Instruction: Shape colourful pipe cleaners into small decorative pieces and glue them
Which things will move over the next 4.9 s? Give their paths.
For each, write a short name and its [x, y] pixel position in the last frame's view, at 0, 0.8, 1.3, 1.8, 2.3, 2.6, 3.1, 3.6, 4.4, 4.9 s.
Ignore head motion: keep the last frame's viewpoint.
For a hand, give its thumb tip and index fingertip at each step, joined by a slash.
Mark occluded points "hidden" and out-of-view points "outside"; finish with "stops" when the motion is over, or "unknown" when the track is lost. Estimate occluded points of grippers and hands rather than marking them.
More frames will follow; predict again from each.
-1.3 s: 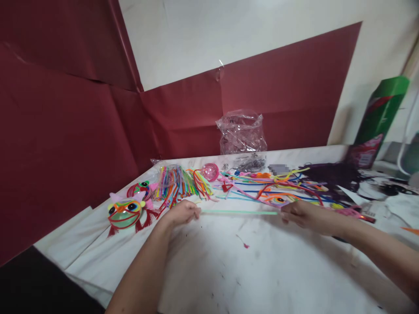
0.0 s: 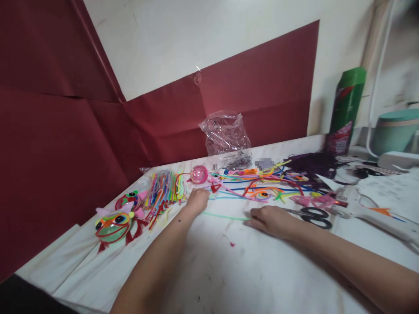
light green pipe cleaner: [228, 218] [213, 215] stops
light blue pipe cleaner: hidden [240, 203] [244, 211] [240, 212] [239, 217] [241, 212] [239, 213] [240, 212] [244, 218] [242, 217]
left hand: [208, 198]/[208, 199] [225, 227]/[224, 230] [228, 229]/[226, 236] [224, 229]/[223, 234] [219, 222]/[217, 230] [221, 225]/[220, 234] [222, 226]/[218, 229] [220, 225]/[218, 230] [223, 233]/[221, 240] [225, 232]/[221, 244]
right hand: [249, 220]/[257, 225] [230, 213]/[228, 216] [238, 213]/[234, 218] [246, 205]/[245, 208] [251, 202]/[248, 207] [254, 198]/[250, 202] [253, 200]/[250, 200] [255, 198]/[254, 204] [253, 197]/[252, 201] [256, 195]/[261, 207]

